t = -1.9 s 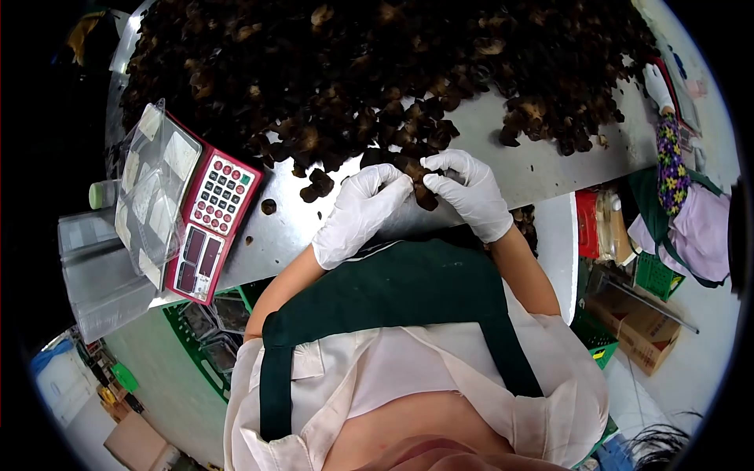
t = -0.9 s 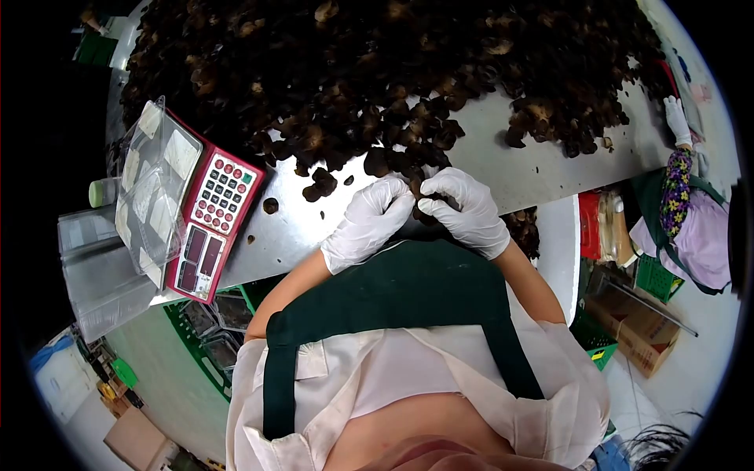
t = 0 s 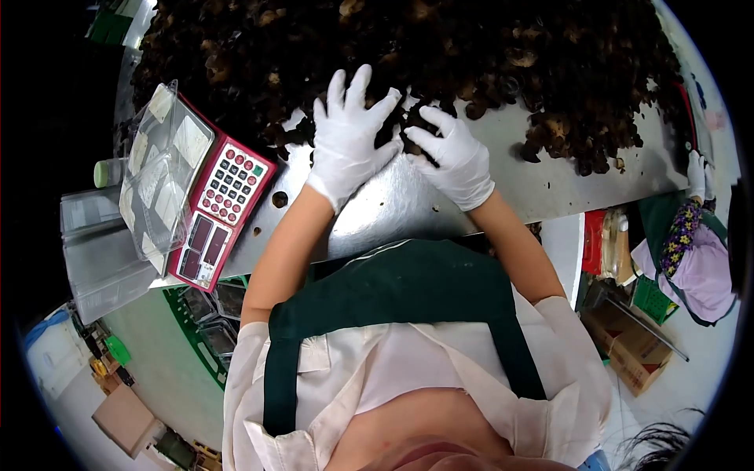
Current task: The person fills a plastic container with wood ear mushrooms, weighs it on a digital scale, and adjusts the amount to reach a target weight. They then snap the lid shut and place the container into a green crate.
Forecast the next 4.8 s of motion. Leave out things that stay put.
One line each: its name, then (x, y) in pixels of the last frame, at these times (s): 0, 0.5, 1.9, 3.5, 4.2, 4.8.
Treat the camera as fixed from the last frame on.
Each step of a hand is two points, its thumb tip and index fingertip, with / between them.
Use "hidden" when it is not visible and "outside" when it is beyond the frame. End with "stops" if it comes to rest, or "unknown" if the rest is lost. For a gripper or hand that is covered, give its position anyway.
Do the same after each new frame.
clear plastic clamshell container: (163, 174) (163, 174) (157, 193) (190, 149) (166, 176) (162, 166)
bunch of wood ear mushrooms: (395, 124) (387, 99) (130, 213) (128, 220) stops
left hand: (394, 140)/(398, 92) (307, 65)/(315, 62) (115, 233)/(105, 210) (112, 164)/(104, 146) (123, 243)/(109, 215) (153, 247)/(142, 225)
right hand: (413, 155)/(406, 131) (474, 79)/(461, 66) (124, 141)/(128, 138) (245, 164)/(231, 128) (177, 151)/(204, 119) (202, 232)/(181, 203)

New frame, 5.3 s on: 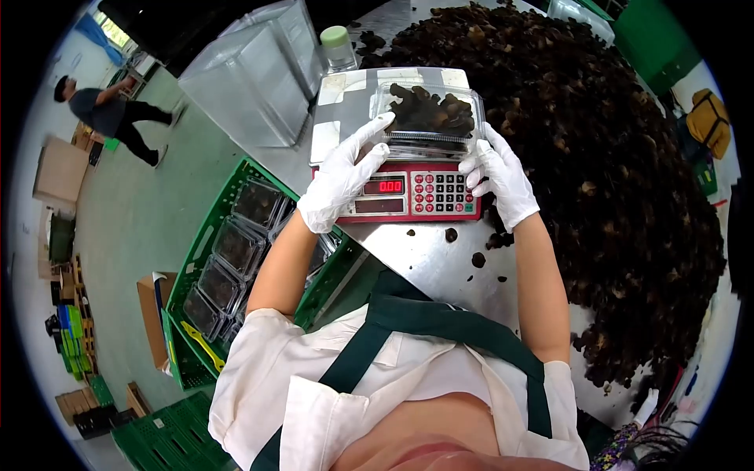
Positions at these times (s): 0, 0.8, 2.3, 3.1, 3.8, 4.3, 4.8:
clear plastic clamshell container: (426, 120) (439, 118) (386, 216) (273, 284) hidden hidden hidden
clear plastic clamshell container: hidden hidden hidden hidden (255, 14) (466, 135) (444, 133)
bunch of wood ear mushrooms: (429, 113) (438, 117) (374, 227) hidden hidden hidden hidden
left hand: (386, 150)/(387, 117) (390, 132)/(401, 105) (348, 272)/(332, 220) (270, 272)/(258, 283) (226, 34)/(218, 42) (446, 201)/(447, 175) (380, 149)/(395, 128)
right hand: (479, 138)/(476, 128) (443, 172)/(450, 137) (449, 231)/(445, 219) (456, 265)/(446, 255) (542, 305)/(573, 280) (538, 236)/(553, 207) (578, 215)/(576, 209)

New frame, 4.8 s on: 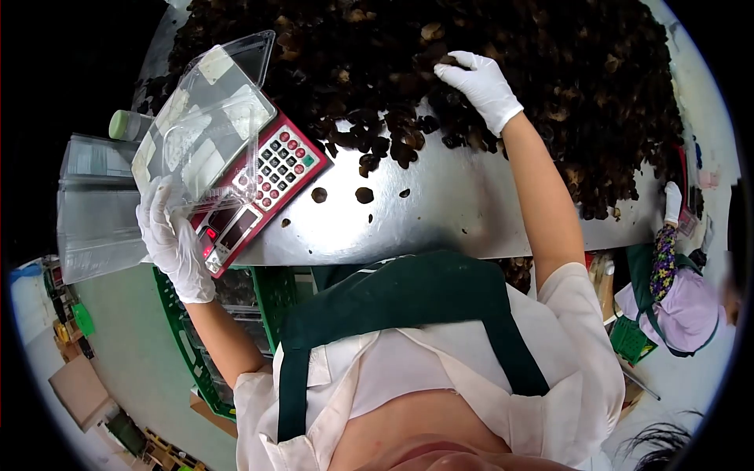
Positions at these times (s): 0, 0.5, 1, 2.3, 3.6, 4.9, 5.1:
clear plastic clamshell container: (218, 130) (224, 141) (223, 119) (214, 130) (242, 130) (231, 116) (231, 116)
handful of wood ear mushrooms: (445, 73) (234, 68) (209, 144) stops
left hand: (182, 203)/(171, 181) (206, 217)/(205, 193) (212, 199)/(207, 183) (190, 187)/(156, 153) (158, 82)/(148, 71) (141, 112)/(140, 98) (209, 98)/(206, 86)
right hand: (435, 69)/(432, 64) (237, 67)/(233, 68) (260, 113)/(244, 59) (199, 134)/(190, 121) (374, 114)/(369, 87) (210, 88)/(204, 78) (221, 63)/(218, 50)

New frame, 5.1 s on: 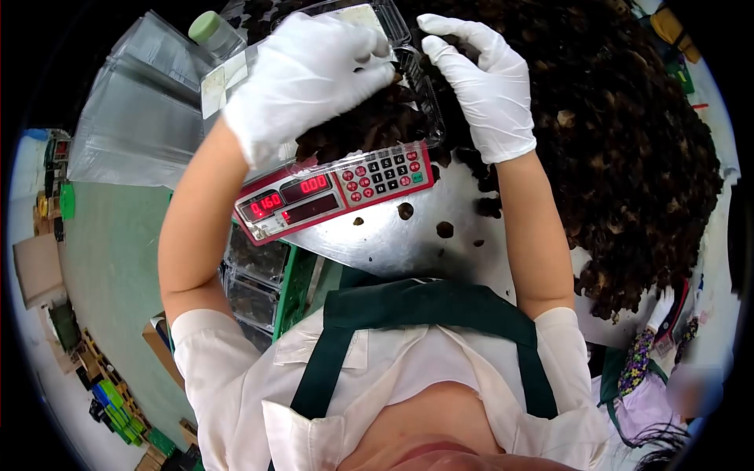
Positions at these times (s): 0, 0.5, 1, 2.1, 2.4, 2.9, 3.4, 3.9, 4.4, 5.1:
light brown wood ear mushroom piece: hidden (332, 43) (547, 133) hidden hidden hidden hidden hidden hidden hidden
small clump of wood ear mushrooms: hidden hidden hidden (512, 189) (494, 125) (464, 63) (375, 56) (471, 222) hidden hidden
left hand: (374, 66)/(372, 49) (315, 50)/(326, 39) (526, 137)/(538, 102) (349, 228)/(358, 215) (286, 103)/(296, 82) (309, 97)/(320, 70) (312, 102)/(312, 72) (457, 234)/(477, 199) (431, 277)/(444, 258) (259, 84)/(264, 65)
right hand: (422, 44)/(423, 27) (367, 69)/(371, 52) (518, 143)/(510, 107) (507, 194)/(506, 176) (501, 102)/(475, 90) (457, 71)/(454, 34) (366, 83)/(351, 40) (468, 239)/(464, 193) (495, 197)/(509, 173) (516, 174)/(512, 166)

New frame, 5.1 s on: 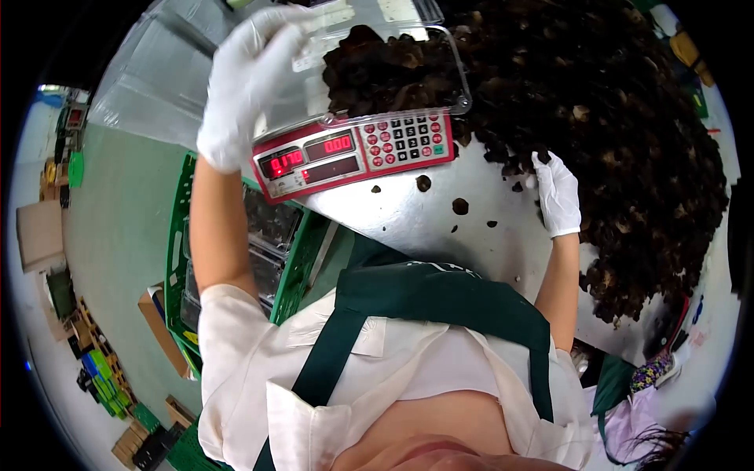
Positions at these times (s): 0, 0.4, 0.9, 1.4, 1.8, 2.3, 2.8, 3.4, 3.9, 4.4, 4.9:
clear plastic clamshell container: (391, 65) (384, 64) (385, 61) (390, 72) (385, 75) (370, 86) (369, 111) (230, 316) hidden hidden hidden
handful of wood ear mushrooms: (391, 74) (391, 74) (391, 74) (388, 69) (384, 73) (365, 80) (372, 109) (230, 316) hidden hidden hidden
dark wood ear mushroom piece: (542, 157) (515, 122) hidden hidden hidden hidden hidden hidden hidden hidden hidden
left hand: (306, 34)/(311, 21) (332, 2)/outside outside (323, 122)/(337, 77) (335, 125)/(312, 81) (303, 31)/(313, 18) (347, 99)/(332, 94) (217, 332)/(208, 313) (168, 225)/(155, 217) (121, 73)/(118, 71) (353, 114)/(355, 88)
right hand: (532, 158)/(528, 152) (512, 123)/(498, 115) (443, 51)/(447, 23) (463, 92)/(449, 76) (467, 91)/(452, 75) (503, 177)/(490, 178) (421, 141)/(417, 138) (377, 207)/(368, 199) (495, 225)/(489, 216) (522, 221)/(536, 196) (482, 117)/(488, 79)

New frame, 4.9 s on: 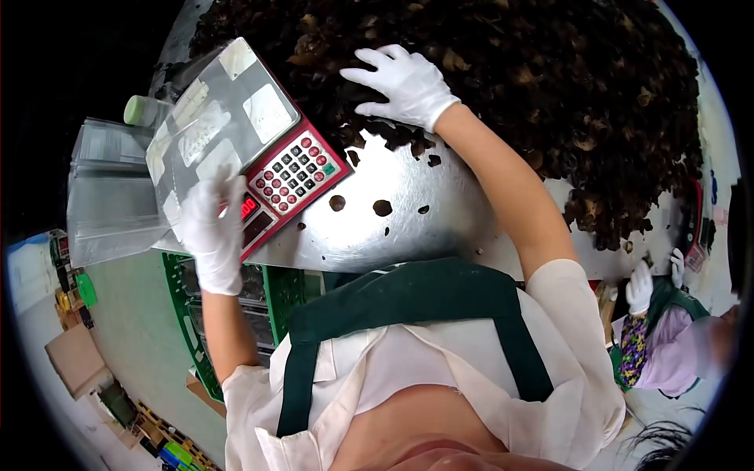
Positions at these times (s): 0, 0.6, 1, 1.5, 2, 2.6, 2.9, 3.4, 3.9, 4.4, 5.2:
clear plastic clamshell container: (203, 124) (204, 133) (203, 125) (226, 120) (233, 114) (231, 121) (228, 125) (209, 117) (207, 133) (218, 132) (200, 138)
handful of wood ear mushrooms: hidden (406, 44) (205, 135) (233, 147) stops
handful of wood ear mushrooms: hidden hidden hidden hidden hidden (439, 103) (422, 87) (213, 140) (216, 123) (210, 140) (210, 140)
left hand: (233, 185)/(218, 168) (184, 182)/(168, 161) (208, 178)/(155, 155) (215, 171)/(165, 149) (226, 165)/(182, 139) (216, 176)/(176, 150) (199, 189)/(164, 170) (231, 184)/(169, 146) (184, 183)/(141, 153) (209, 172)/(172, 144) (163, 173)/(142, 151)
right hand: (364, 110)/(349, 71) (382, 18)/(380, 16) (207, 161)/(207, 107) (422, 129)/(437, 78) (367, 113)/(353, 65) (417, 105)/(423, 90) (422, 46)/(397, 57) (213, 177)/(195, 135) (181, 91)/(175, 94) (189, 97)/(196, 95) (242, 159)/(236, 153)

